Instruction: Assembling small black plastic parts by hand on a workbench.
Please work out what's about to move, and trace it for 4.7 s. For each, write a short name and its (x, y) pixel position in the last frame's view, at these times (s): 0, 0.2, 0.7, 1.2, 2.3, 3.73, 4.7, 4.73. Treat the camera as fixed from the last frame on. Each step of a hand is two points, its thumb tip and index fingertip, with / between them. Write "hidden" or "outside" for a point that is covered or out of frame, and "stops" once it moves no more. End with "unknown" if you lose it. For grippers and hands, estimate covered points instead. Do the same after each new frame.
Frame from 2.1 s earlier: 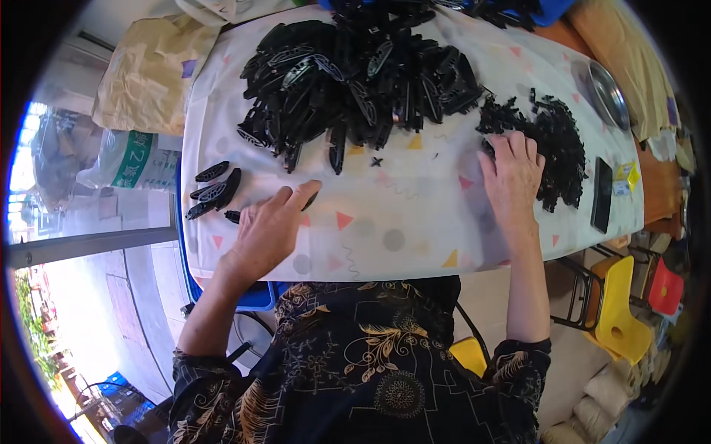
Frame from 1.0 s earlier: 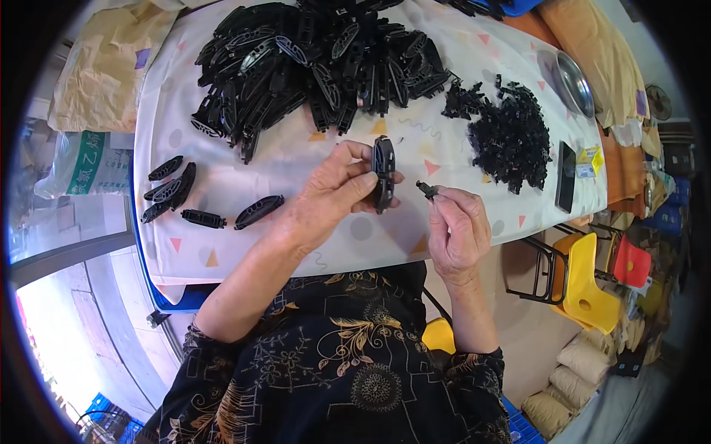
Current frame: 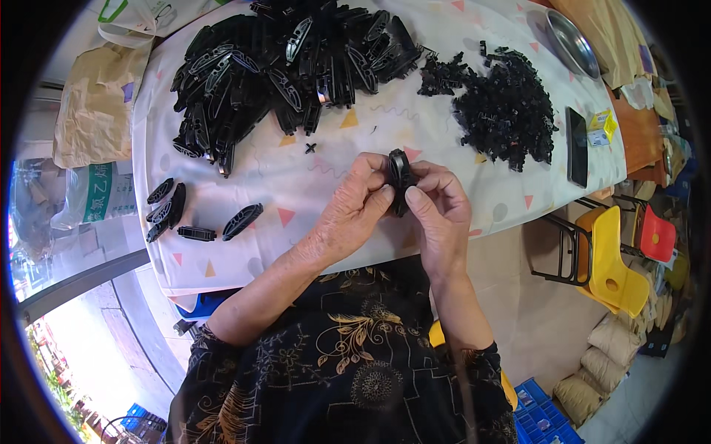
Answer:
black oval plastic shell: (398, 182) (401, 178) (389, 178) (389, 181) hidden (198, 206) stops
black oval plastic shell: hidden hidden hidden hidden hidden (331, 165) (362, 190) (361, 190)
left hand: (387, 191)/(394, 168) (399, 202)/(403, 170) (387, 201)/(386, 151) (390, 206)/(387, 150) (332, 172)/(346, 151) (334, 199)/(316, 158) (365, 212)/(363, 165) (365, 212)/(363, 166)
right hand: (410, 192)/(419, 186) (409, 194)/(418, 184) (397, 195)/(404, 190) (402, 192)/(405, 194) (474, 154)/(476, 136) (374, 177)/(377, 175) (394, 206)/(379, 198) (392, 206)/(378, 197)

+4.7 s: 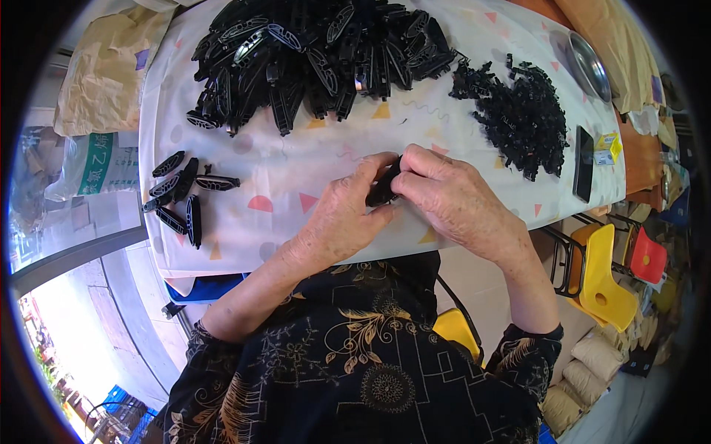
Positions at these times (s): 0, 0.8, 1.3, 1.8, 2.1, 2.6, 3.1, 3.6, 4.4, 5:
black oval plastic shell: (384, 182) (356, 164) (357, 189) (286, 198) (251, 203) stops
black oval plastic shell: hidden hidden hidden hidden hidden (291, 129) (342, 151) (340, 161) (369, 209) (392, 160)
small black plastic clip: hidden hidden hidden hidden hidden (478, 113) (403, 127) (357, 165) hidden hidden
left hand: (388, 204)/(390, 158) (367, 198)/(356, 136) (351, 205)/(363, 164) (278, 187)/(276, 175) (296, 109)/(275, 89) (283, 132)/(280, 126) (331, 153)/(334, 140) (333, 159)/(340, 150) (381, 221)/(382, 186) (396, 191)/(391, 138)
right hand: (418, 200)/(406, 190) (357, 188)/(356, 150) (426, 170)/(426, 150) (466, 96)/(474, 89) (483, 96)/(484, 89) (491, 112)/(487, 102) (407, 137)/(407, 135) (366, 173)/(369, 167) (404, 212)/(397, 209) (399, 176)/(391, 150)

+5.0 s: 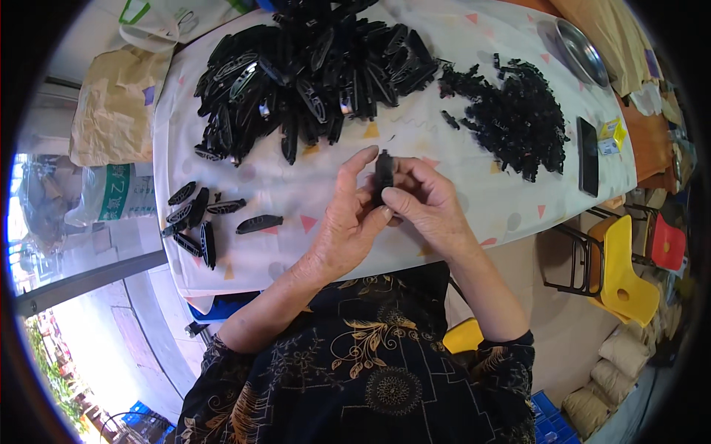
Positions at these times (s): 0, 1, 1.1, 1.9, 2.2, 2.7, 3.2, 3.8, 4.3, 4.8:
black oval plastic shell: (383, 178) hidden hidden (229, 215) stops
black oval plastic shell: hidden hidden hidden (320, 146) (343, 176) (374, 195) (388, 192) (390, 192) (347, 203) (315, 220)
small black plastic clip: (450, 120) (443, 120) (442, 122) (354, 177) (351, 198) hidden hidden hidden hidden hidden
left hand: (389, 208)/(379, 157) (267, 206)/(262, 181) (268, 202)/(262, 179) (288, 162)/(295, 150) (309, 177)/(338, 169) (357, 189)/(380, 182) (388, 220)/(392, 178) (392, 214)/(389, 154) (357, 201)/(355, 188) (297, 104)/(312, 94)
right hand: (388, 193)/(381, 168) (452, 125)/(453, 120) (449, 127)/(451, 125) (366, 183)/(366, 175) (373, 201)/(367, 194) (388, 213)/(382, 205) (395, 202)/(392, 167) (395, 199)/(388, 180) (432, 126)/(435, 115) (451, 96)/(453, 89)

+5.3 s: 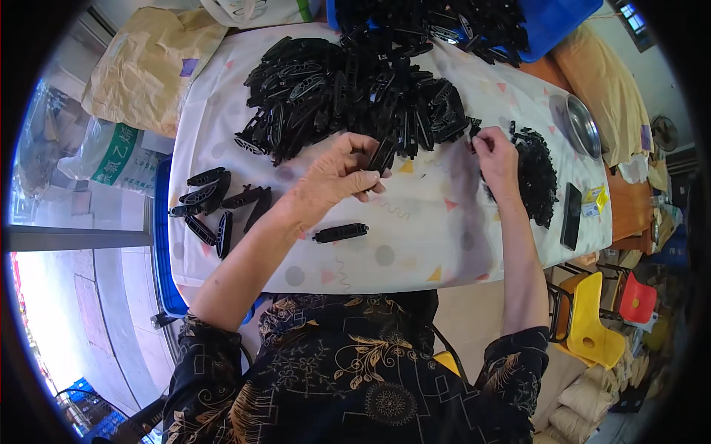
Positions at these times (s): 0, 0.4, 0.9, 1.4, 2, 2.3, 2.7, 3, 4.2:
black oval plastic shell: (381, 158) (387, 176) (399, 196) (406, 207) (416, 207) (419, 212) (419, 215) (420, 213) (417, 244)
small black plastic clip: (474, 130) (452, 153) (412, 205) hidden hidden hidden hidden hidden hidden
left hand: (376, 173)/(377, 149) (382, 181)/(386, 175) (392, 191)/(407, 188) (404, 222)/(415, 209) (412, 233)/(413, 186) (414, 239)/(417, 188) (415, 240)/(417, 193) (417, 237)/(416, 191) (414, 264)/(418, 224)
right hand: (472, 140)/(476, 137) (455, 162)/(457, 155) (428, 206)/(430, 200) (421, 223)/(417, 213) (423, 220)/(427, 217) (428, 223)/(429, 222) (425, 226)/(430, 226) (422, 229)/(427, 223) (419, 257)/(424, 243)

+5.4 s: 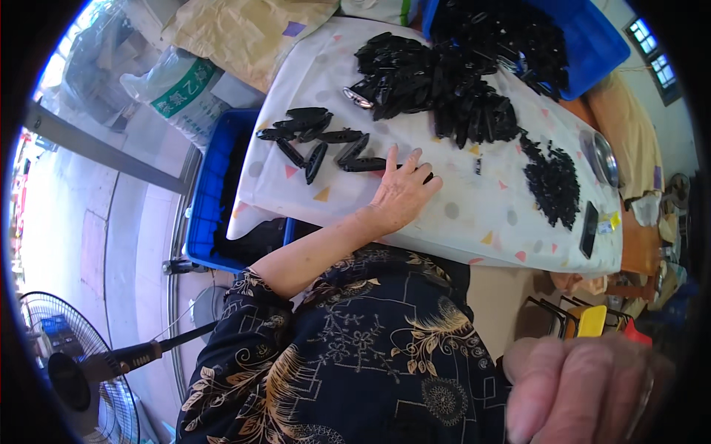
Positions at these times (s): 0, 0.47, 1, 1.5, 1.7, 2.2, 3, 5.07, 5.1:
black oval plastic shell: (315, 162) (284, 151) hidden hidden hidden hidden hidden hidden hidden
black oval plastic shell: hidden hidden hidden (387, 119) (425, 150) (447, 176) (467, 196) hidden hidden
small black plastic clip: (478, 166) (478, 166) (478, 166) (485, 170) (476, 172) (474, 176) (486, 194) hidden hidden
left hand: (427, 192)/(438, 183) (346, 143)/(351, 130) (323, 113)/(329, 92) (375, 128)/(381, 112) (426, 160)/(426, 148) (445, 170)/(452, 172) (462, 192)/(471, 189) (435, 134)/(426, 123) (436, 134)/(427, 120)
right hand: outside (538, 390)/(546, 382) (586, 285)/(590, 274) (482, 181)/(489, 175) (479, 185)/(483, 178) (480, 186)/(483, 178) (486, 201)/(489, 202) (532, 185)/(537, 180) (534, 186)/(539, 181)

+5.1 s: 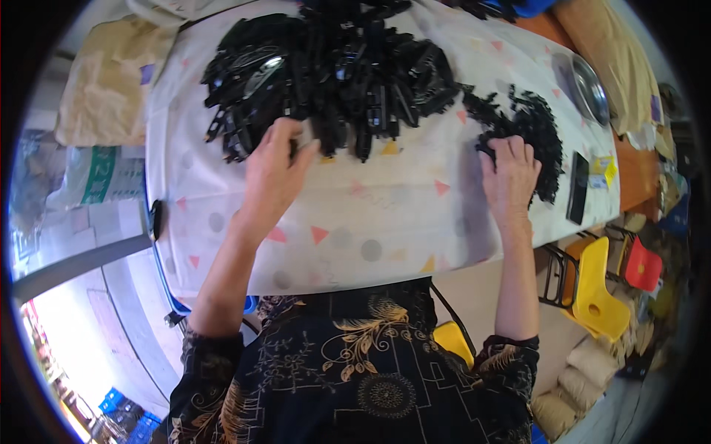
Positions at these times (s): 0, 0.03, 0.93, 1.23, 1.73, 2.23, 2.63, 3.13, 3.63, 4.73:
black oval plastic shell: hidden hidden (301, 177) (333, 226) (341, 229) (340, 229) (343, 226) (351, 227) (343, 249) hidden
black oval plastic shell: hidden hidden (329, 145) (360, 195) (373, 200) (374, 213) (374, 207) (369, 203) (363, 229) hidden
small black plastic clip: hidden hidden (419, 200) (398, 207) (389, 204) hidden hidden hidden hidden hidden
left hand: (313, 148)/(297, 139) (316, 145)/(298, 134) (323, 174)/(320, 137) (356, 215)/(360, 177) (363, 221)/(371, 186) (363, 224)/(375, 202) (362, 226)/(374, 198) (371, 234)/(362, 184) (358, 256)/(356, 208) (270, 138)/(260, 133)
right hand: (480, 154)/(487, 146) (484, 153)/(490, 146) (423, 207)/(425, 205) (405, 217)/(407, 215) (395, 212)/(396, 213) (394, 230)/(390, 220) (381, 216)/(382, 181) (368, 220)/(367, 190) (365, 248)/(368, 225) (505, 180)/(516, 170)

